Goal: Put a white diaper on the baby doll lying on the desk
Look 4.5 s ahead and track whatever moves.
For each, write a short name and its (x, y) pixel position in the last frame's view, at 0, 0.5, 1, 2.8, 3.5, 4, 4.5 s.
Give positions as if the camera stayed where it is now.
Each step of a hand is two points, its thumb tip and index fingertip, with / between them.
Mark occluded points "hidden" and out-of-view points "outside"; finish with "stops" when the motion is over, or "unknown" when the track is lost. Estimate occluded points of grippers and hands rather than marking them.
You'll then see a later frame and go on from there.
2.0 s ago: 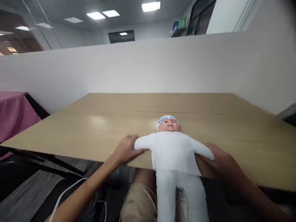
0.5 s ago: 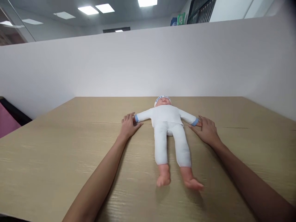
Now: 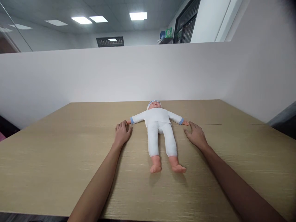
white diaper: hidden hidden hidden hidden outside outside (178, 216)

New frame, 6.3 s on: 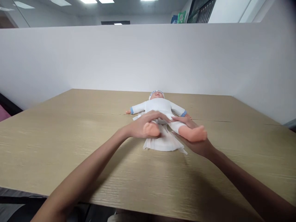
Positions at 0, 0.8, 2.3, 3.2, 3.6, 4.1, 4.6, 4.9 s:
baby doll in white clothes: (160, 111) (159, 113) (159, 120) stops
white diaper: (163, 139) (163, 139) (158, 114) (163, 128) (162, 130) (161, 130) (162, 126) (159, 128)
left hand: (163, 136)/(170, 125) (140, 141)/(155, 140) (154, 103)/(154, 104) (162, 113)/(164, 113) (175, 126)/(171, 118) (172, 126)/(169, 114) (150, 121)/(153, 114) (138, 127)/(138, 124)

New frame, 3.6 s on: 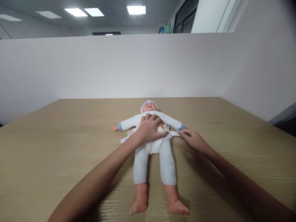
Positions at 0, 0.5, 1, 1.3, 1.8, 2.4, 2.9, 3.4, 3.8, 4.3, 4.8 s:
white diaper: (155, 139) (153, 140) (153, 137) (151, 138) (149, 141) (151, 141) (147, 143) (153, 140) stops
left hand: (169, 133)/(164, 126) (165, 134)/(161, 121) (141, 131)/(145, 122) (131, 138)/(130, 134) (128, 129)/(124, 136) (141, 122)/(141, 123) (141, 130)/(140, 131) (152, 154)/(144, 153) (152, 153)/(145, 154) (151, 153)/(145, 153) (150, 149)/(141, 142)
right hand: (178, 131)/(183, 139) (157, 123)/(161, 127) (165, 139)/(159, 126) (164, 134)/(160, 125) (141, 130)/(148, 128) (145, 124)/(151, 129) (149, 134)/(150, 134) (160, 152)/(162, 154) (160, 156)/(161, 156) (157, 159)/(159, 154) (161, 151)/(167, 147)

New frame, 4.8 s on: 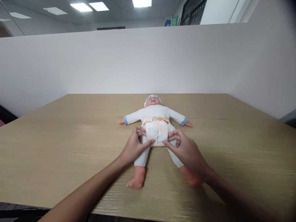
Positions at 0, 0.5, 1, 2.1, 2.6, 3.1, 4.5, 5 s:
baby doll in white clothes: (156, 122) (156, 122) (156, 122) outside outside outside outside outside
white diaper: (157, 131) (157, 132) (157, 132) outside hidden outside hidden hidden
left hand: (153, 140)/(145, 133) (153, 136)/(149, 141) (140, 131)/(140, 132) outside outside unknown
right hand: (164, 141)/(170, 139) (163, 139)/(165, 143) (178, 137)/(176, 134) (224, 174)/(206, 156) outside outside unknown

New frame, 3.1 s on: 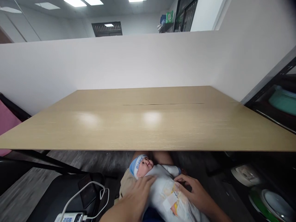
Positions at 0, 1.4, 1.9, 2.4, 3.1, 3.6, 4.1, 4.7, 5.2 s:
baby doll in white clothes: (165, 191) (163, 188) (155, 189) (152, 183) (152, 193) (167, 192) (165, 154) (157, 127) (152, 106)
white diaper: (178, 204) hidden hidden (162, 158) (163, 152) hidden hidden hidden hidden
left hand: outside/(158, 184) (196, 217)/(189, 190) (185, 216)/(182, 195) (163, 181)/(169, 173) (182, 214)/(183, 197) (127, 186)/(113, 168) (141, 147)/(142, 129) (138, 120)/(133, 116) (136, 104)/(132, 99)

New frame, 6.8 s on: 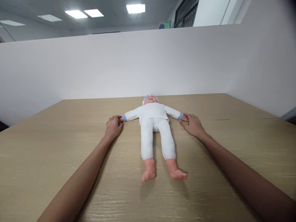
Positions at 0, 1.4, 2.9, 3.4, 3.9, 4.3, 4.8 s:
right hand: (180, 120)/(183, 115) (186, 120)/(186, 118) unknown

